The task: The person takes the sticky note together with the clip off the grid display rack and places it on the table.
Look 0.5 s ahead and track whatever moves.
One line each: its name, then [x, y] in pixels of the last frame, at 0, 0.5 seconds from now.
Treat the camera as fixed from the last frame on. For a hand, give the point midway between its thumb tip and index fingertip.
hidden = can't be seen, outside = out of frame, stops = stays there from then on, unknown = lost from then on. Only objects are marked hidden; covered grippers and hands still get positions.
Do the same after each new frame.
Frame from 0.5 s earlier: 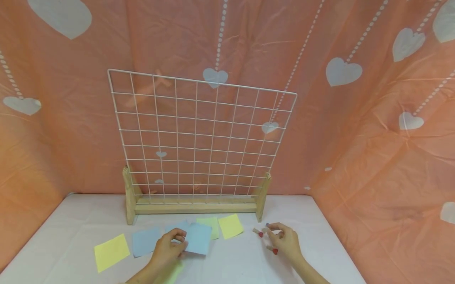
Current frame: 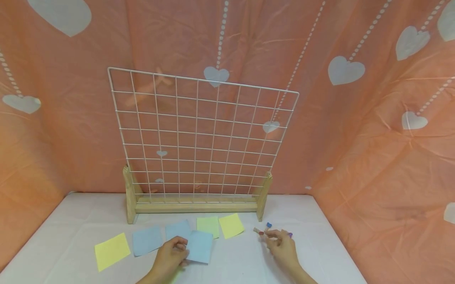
blue sticky note: [200, 247] [203, 256]
left hand: [185, 250] [189, 258]

